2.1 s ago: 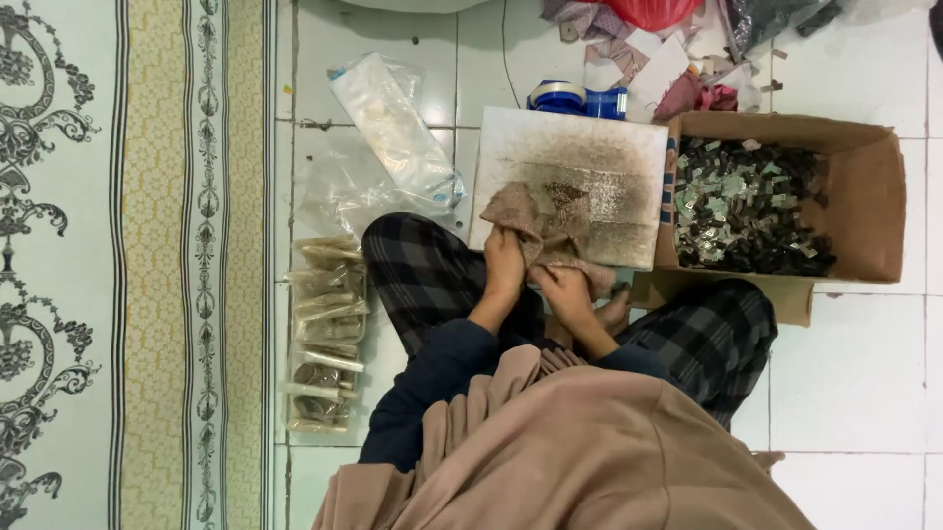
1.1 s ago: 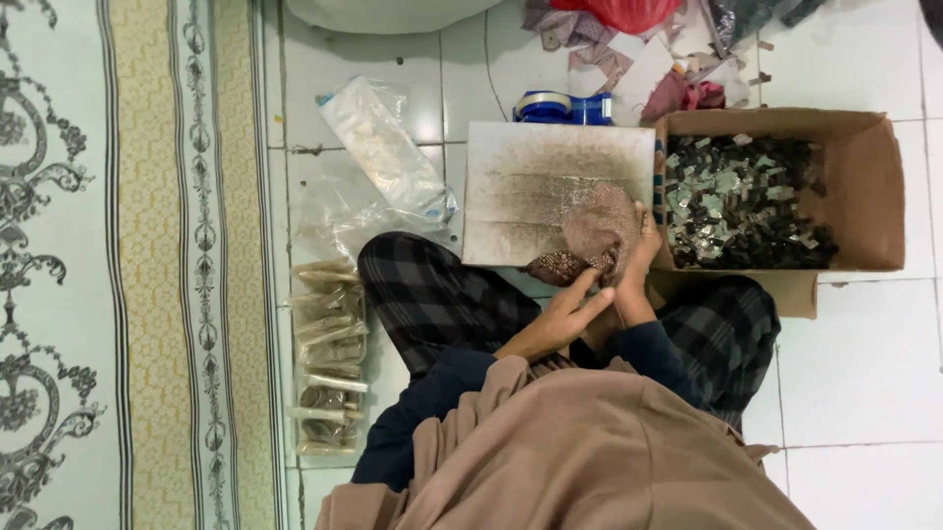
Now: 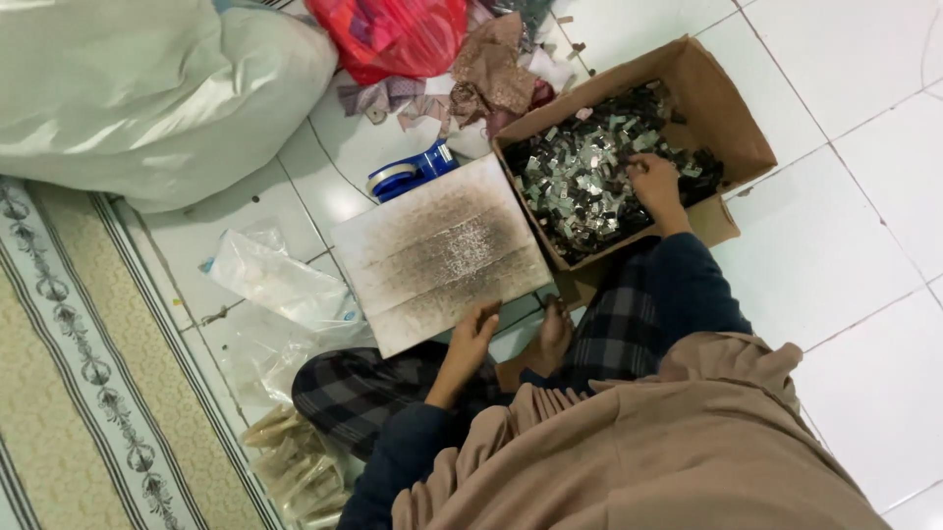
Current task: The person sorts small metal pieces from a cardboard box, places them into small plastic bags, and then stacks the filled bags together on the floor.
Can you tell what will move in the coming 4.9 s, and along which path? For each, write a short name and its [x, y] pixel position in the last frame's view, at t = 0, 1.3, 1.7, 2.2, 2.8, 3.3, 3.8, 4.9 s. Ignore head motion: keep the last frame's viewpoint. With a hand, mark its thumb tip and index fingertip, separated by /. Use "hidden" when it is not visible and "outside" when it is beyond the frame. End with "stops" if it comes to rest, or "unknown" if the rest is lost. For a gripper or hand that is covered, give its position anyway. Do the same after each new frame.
handful of small metal pieces: hidden hidden hidden [556, 213] [586, 214] [582, 220] [583, 224] [573, 221]
left hand: [497, 316]/[497, 302] [564, 221]/[558, 206] [563, 221]/[559, 206] [562, 209]/[558, 197] [589, 211]/[587, 201] [578, 209]/[576, 204] [584, 210]/[584, 203] [566, 198]/[577, 197]
right hand: [630, 167]/[632, 159] [580, 211]/[573, 203] [589, 206]/[584, 185] [583, 223]/[573, 204] [601, 215]/[601, 185] [605, 213]/[604, 184] [602, 211]/[600, 187] [594, 206]/[597, 193]

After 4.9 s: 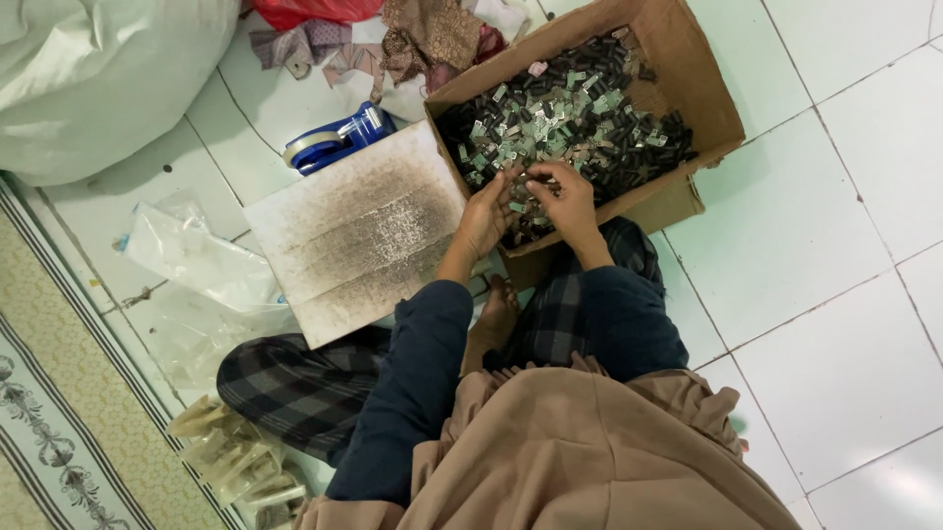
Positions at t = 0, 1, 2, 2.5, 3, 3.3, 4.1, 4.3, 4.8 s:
handful of small metal pieces: [517, 191] [515, 198] [386, 239] [376, 256] stops
left hand: [500, 171]/[517, 166] [492, 171]/[520, 171] [390, 238]/[396, 225] [511, 179]/[505, 172] [499, 186]/[500, 174] [509, 188]/[510, 175] [506, 186]/[508, 177] [510, 186]/[509, 177] [502, 191]/[504, 183]
right hand: [528, 181]/[531, 165] [526, 184]/[525, 175] [445, 207]/[431, 199] [532, 205]/[525, 191] [525, 190]/[526, 175] [523, 196]/[519, 182] [536, 176]/[532, 166] [532, 176]/[529, 165] [519, 179]/[518, 172]

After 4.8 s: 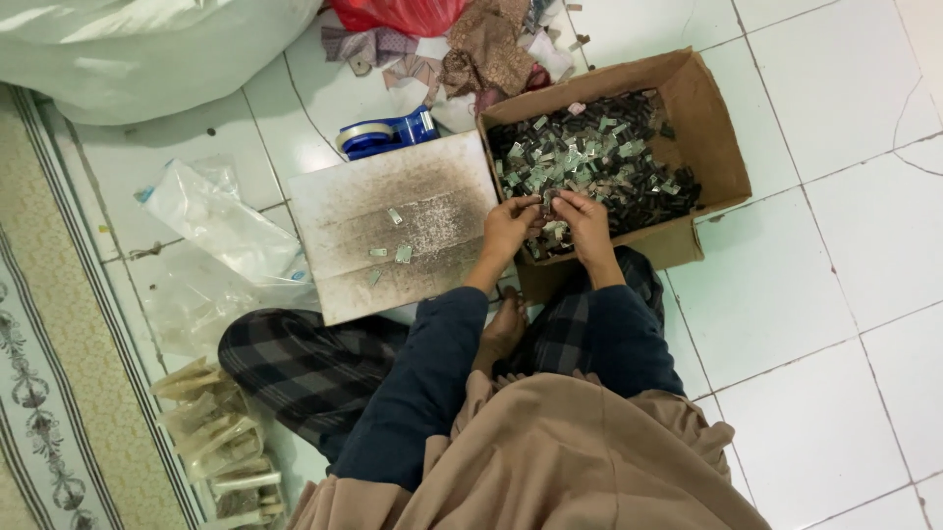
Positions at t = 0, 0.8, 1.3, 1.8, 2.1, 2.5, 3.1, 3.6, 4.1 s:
left hand: [537, 208]/[538, 201] [427, 234]/[432, 212] [541, 222]/[542, 200] [537, 210]/[542, 195] [546, 209]/[547, 196] [558, 215]/[550, 199] [554, 206]/[556, 197] [497, 230]/[494, 213] [399, 248]/[406, 225]
right hand: [555, 200]/[554, 193] [507, 193]/[495, 184] [557, 232]/[552, 208] [558, 213]/[558, 202] [569, 206]/[568, 188] [575, 195]/[572, 186] [579, 190]/[575, 184] [504, 203]/[502, 195] [466, 206]/[455, 195]

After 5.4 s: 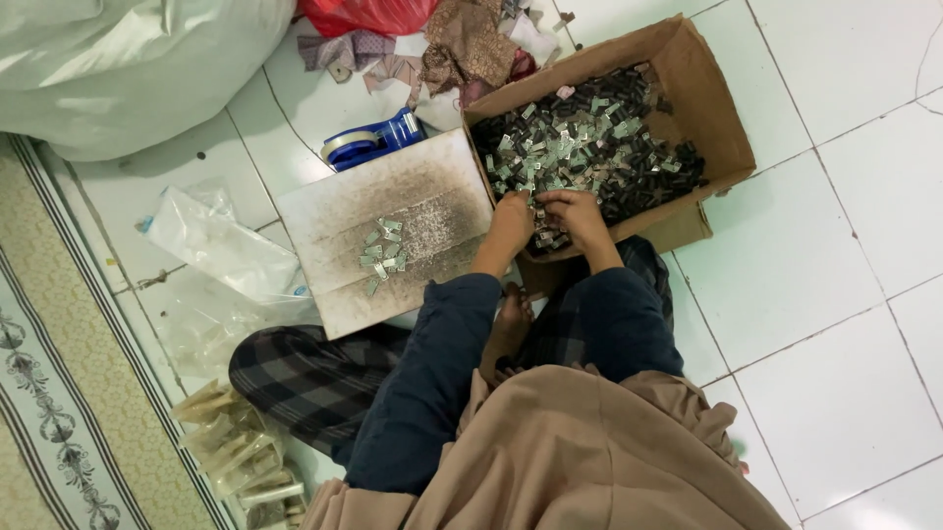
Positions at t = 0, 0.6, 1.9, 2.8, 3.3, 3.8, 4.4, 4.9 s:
handful of small metal pieces: [385, 250] [385, 250] [380, 279] [389, 288] stops
small clear plastic bag: hidden hidden hidden hidden hidden [264, 325] [291, 336] [341, 345]
left hand: [529, 208]/[527, 192] [530, 206]/[530, 191] [384, 311]/[363, 291] [294, 384]/[296, 381] [277, 388]/[281, 387] [269, 388]/[237, 378] [282, 341]/[275, 337] [337, 337]/[339, 328]
right hand: [549, 209]/[540, 195] [557, 197]/[548, 177] [401, 271]/[377, 260] [296, 385]/[281, 387] [273, 351]/[262, 352] [260, 320]/[263, 317] [291, 340]/[290, 328] [306, 342]/[318, 337]

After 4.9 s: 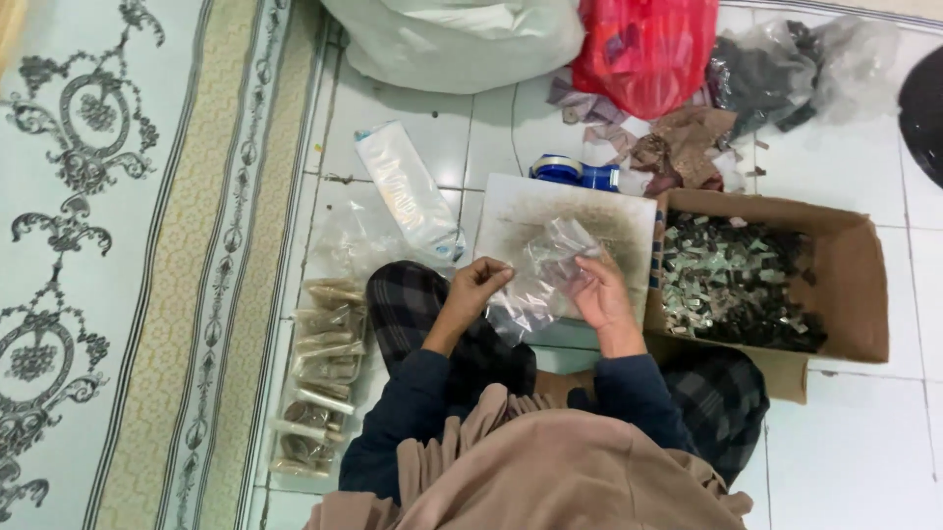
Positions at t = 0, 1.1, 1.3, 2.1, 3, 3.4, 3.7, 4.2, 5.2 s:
handful of small metal pieces: [558, 266] [558, 266] [558, 266] [567, 252] [555, 254] [573, 246] [588, 249] stops
small clear plastic bag: [541, 275] [544, 311] [535, 311] [548, 296] [527, 281] [533, 282] [545, 281] [565, 273] [557, 255]
left hand: [509, 274]/[508, 270] [546, 302]/[542, 277] [529, 317]/[527, 290] [518, 300]/[540, 293] [500, 285]/[501, 256] [504, 294]/[504, 266] [523, 298]/[524, 271] [543, 295]/[548, 266] [538, 273]/[541, 242]
right hand: [563, 246]/[584, 246] [535, 319]/[546, 283] [538, 312]/[545, 286] [581, 259]/[585, 251] [541, 260]/[540, 238] [567, 265]/[561, 262] [605, 253]/[592, 248] [582, 255]/[578, 246] [608, 236]/[607, 237]

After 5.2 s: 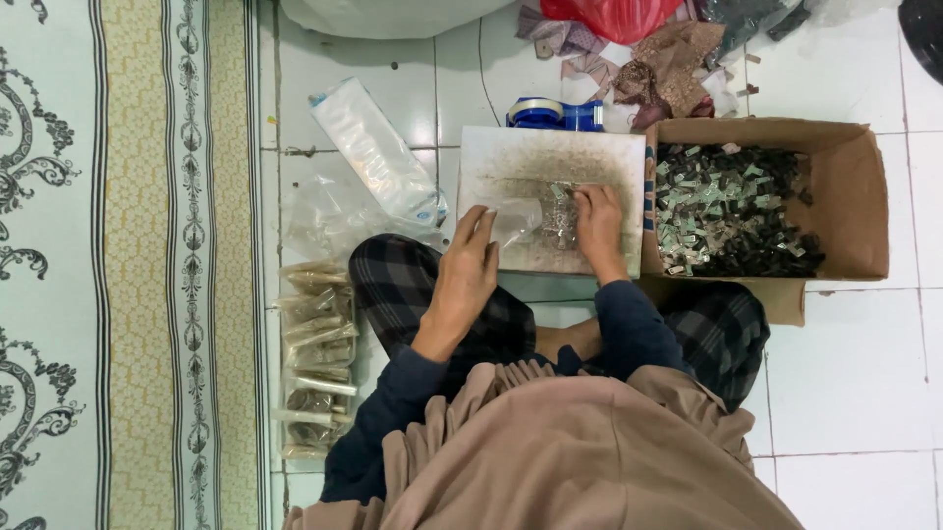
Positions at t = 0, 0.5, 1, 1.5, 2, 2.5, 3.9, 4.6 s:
small clear plastic bag: [511, 221] [523, 215] [517, 208] [510, 205] [517, 206] [518, 209] [519, 195] [514, 197]
left hand: [492, 241]/[492, 208] [506, 243]/[506, 208] [497, 236]/[494, 195] [505, 254]/[503, 219] [495, 239]/[491, 193] [510, 252]/[512, 217] [520, 244]/[520, 207] [514, 227]/[513, 186]
right hand: [575, 192]/[576, 192] [556, 201]/[553, 191] [552, 201]/[557, 195] [531, 223]/[526, 217] [562, 215]/[566, 195] [579, 201]/[580, 197] [536, 211]/[531, 203] [579, 237]/[578, 230]

